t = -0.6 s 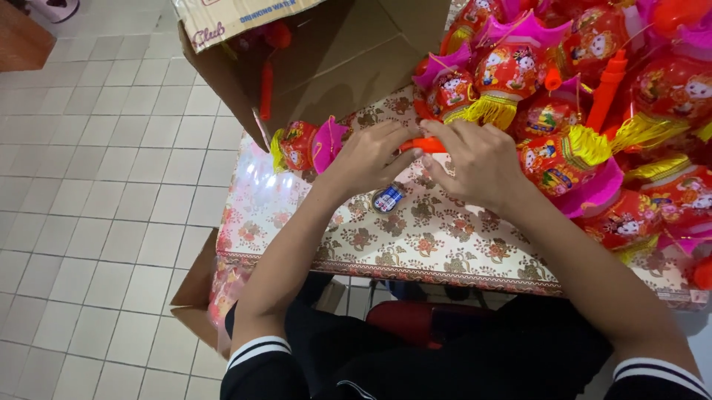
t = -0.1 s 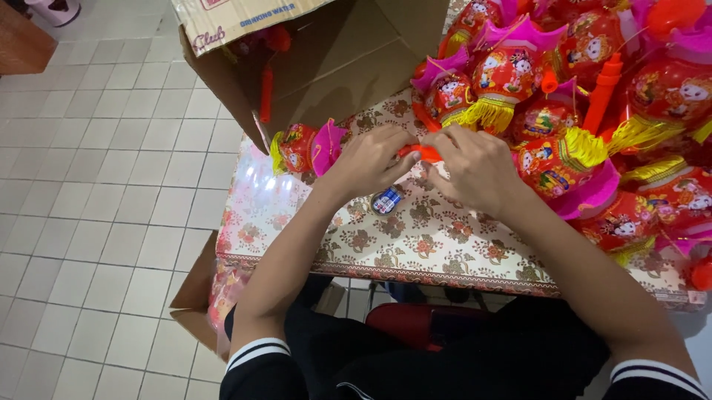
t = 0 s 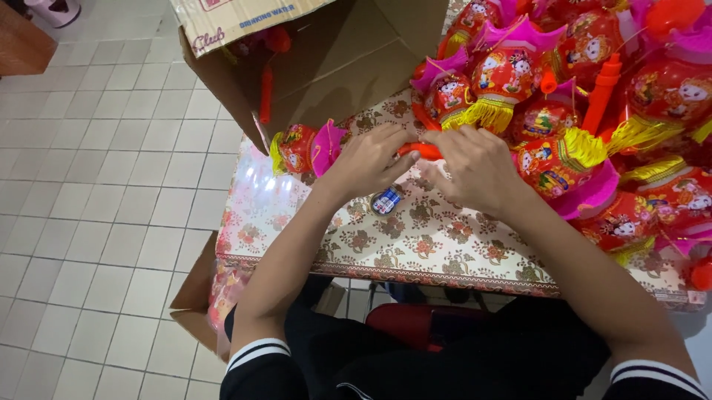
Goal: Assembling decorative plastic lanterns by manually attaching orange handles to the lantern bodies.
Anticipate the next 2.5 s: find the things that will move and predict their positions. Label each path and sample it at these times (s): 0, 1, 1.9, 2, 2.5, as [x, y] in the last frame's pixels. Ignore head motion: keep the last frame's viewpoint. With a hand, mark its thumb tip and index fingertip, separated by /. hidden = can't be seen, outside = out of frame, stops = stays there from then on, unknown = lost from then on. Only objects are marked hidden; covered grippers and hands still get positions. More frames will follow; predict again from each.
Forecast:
orange plastic handle tube: [433, 151] [428, 153] [444, 139] [446, 138] [387, 120]
small orange handle cap: [405, 149] hidden [405, 131] [410, 133] [415, 158]
left hand: [416, 155]/[414, 146] [411, 142]/[391, 167] [408, 143]/[404, 129] [411, 145]/[406, 130] [399, 128]/[403, 110]
right hand: [418, 167]/[426, 138] [420, 161]/[419, 145] [430, 145]/[437, 127] [429, 143]/[437, 125] [427, 148]/[428, 135]

